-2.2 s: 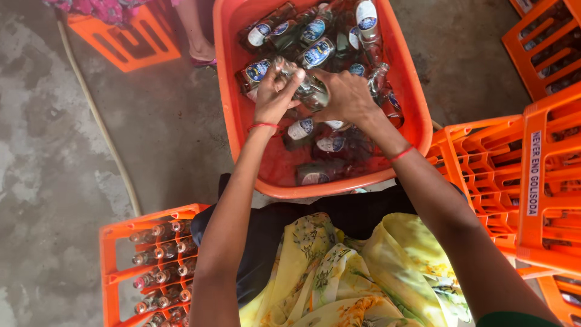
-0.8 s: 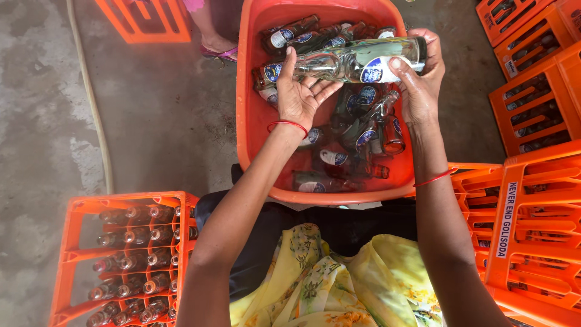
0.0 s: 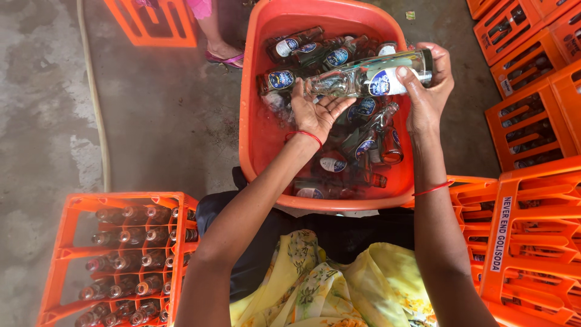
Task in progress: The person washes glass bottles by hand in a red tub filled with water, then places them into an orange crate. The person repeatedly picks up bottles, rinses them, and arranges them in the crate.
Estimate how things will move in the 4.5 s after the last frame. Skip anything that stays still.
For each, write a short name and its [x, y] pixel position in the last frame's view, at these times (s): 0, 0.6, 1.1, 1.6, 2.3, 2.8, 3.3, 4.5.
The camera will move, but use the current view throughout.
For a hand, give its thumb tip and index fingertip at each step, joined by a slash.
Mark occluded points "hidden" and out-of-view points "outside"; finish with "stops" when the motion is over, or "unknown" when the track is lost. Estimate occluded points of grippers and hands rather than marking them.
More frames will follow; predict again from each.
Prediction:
clear glass soda bottle with blue and white label: [370, 77] [367, 93] [331, 122] [317, 129] [312, 130] [333, 122] [323, 131] [350, 117]
left hand: [296, 79]/[321, 78] [314, 103]/[333, 104] [305, 100]/[327, 93] [293, 111]/[299, 111] [286, 118]/[279, 114] [296, 123]/[279, 110] [285, 123]/[285, 116] [302, 113]/[305, 99]
right hand: [398, 69]/[419, 49] [365, 89]/[389, 62] [309, 137]/[322, 111] [312, 143]/[327, 112] [308, 147]/[318, 119] [348, 112]/[362, 95] [341, 130]/[352, 113] [390, 103]/[396, 93]

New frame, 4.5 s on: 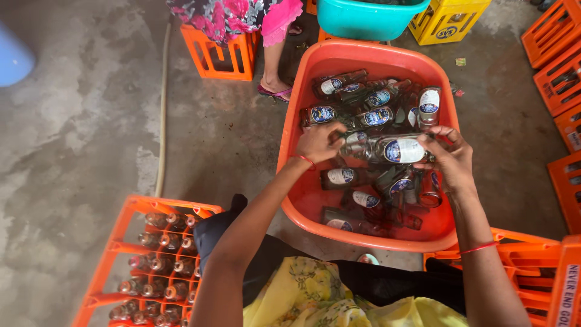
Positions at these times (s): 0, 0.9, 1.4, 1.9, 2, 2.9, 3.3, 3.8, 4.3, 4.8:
clear glass soda bottle with blue and white label: [383, 149] [344, 195] [329, 194] [327, 188] [327, 187] [373, 132] [408, 121] [410, 120] [417, 123] [413, 126]
left hand: [337, 141]/[342, 129] [320, 202]/[323, 191] [310, 182]/[321, 177] [308, 184]/[317, 176] [307, 183]/[316, 174] [347, 97]/[352, 101] [351, 107]/[356, 114] [352, 115]/[361, 119] [371, 114]/[375, 121] [359, 125]/[369, 128]
right hand: [424, 139]/[431, 131] [345, 202]/[342, 184] [326, 214]/[334, 182] [331, 211]/[334, 184] [328, 209]/[333, 180] [378, 163]/[387, 129] [432, 113]/[449, 105] [442, 110]/[458, 105] [466, 110]/[450, 106] [453, 108]/[446, 106]

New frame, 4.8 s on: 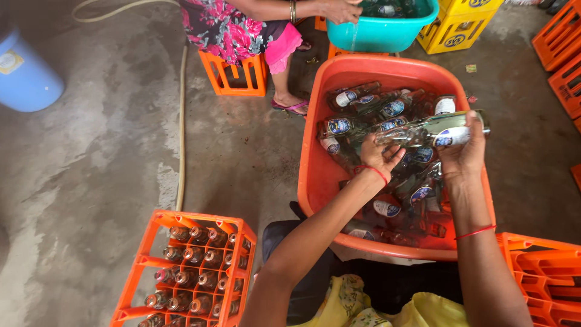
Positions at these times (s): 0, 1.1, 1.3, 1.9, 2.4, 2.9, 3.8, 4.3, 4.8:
clear glass soda bottle with blue and white label: [432, 133] [378, 146] [377, 149] [380, 147] [385, 150] [396, 147] [251, 143] [145, 317] [128, 325]
left hand: [376, 134]/[386, 136] [342, 137]/[346, 131] [341, 136]/[345, 136] [350, 133]/[330, 138] [351, 142]/[342, 149] [373, 143]/[387, 147] [232, 127]/[235, 126] [154, 300]/[136, 303] [137, 309]/[120, 313]
right hand: [474, 114]/[465, 112] [371, 160]/[389, 129] [368, 162]/[384, 133] [384, 152]/[397, 134] [378, 153]/[392, 133] [377, 150]/[400, 120] [368, 178]/[364, 162] [350, 207]/[343, 196] [360, 200]/[356, 197]

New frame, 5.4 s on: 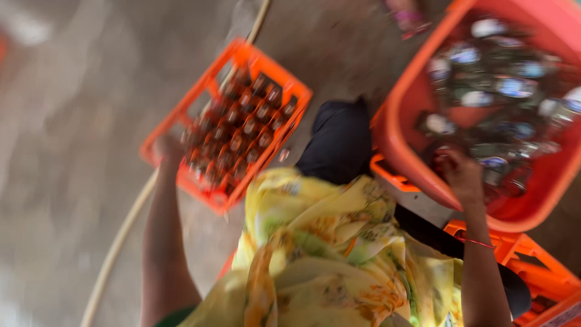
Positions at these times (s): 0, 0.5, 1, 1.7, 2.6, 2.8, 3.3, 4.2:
clear glass soda bottle with blue and white label: [184, 150] [201, 180] [183, 143] stops
left hand: [187, 135]/[177, 145] [212, 172]/[201, 164] [434, 174]/[442, 162] [486, 257]/[495, 259] [385, 105]/[399, 83] [286, 120]/[279, 110] [314, 103]/[307, 97] [399, 159]/[408, 130]
right hand: [442, 158]/[439, 150] [452, 171]/[452, 163] [481, 151]/[480, 145] outside [322, 197]/[353, 147] [352, 193]/[386, 155] [367, 211]/[375, 192] [361, 241]/[360, 238]

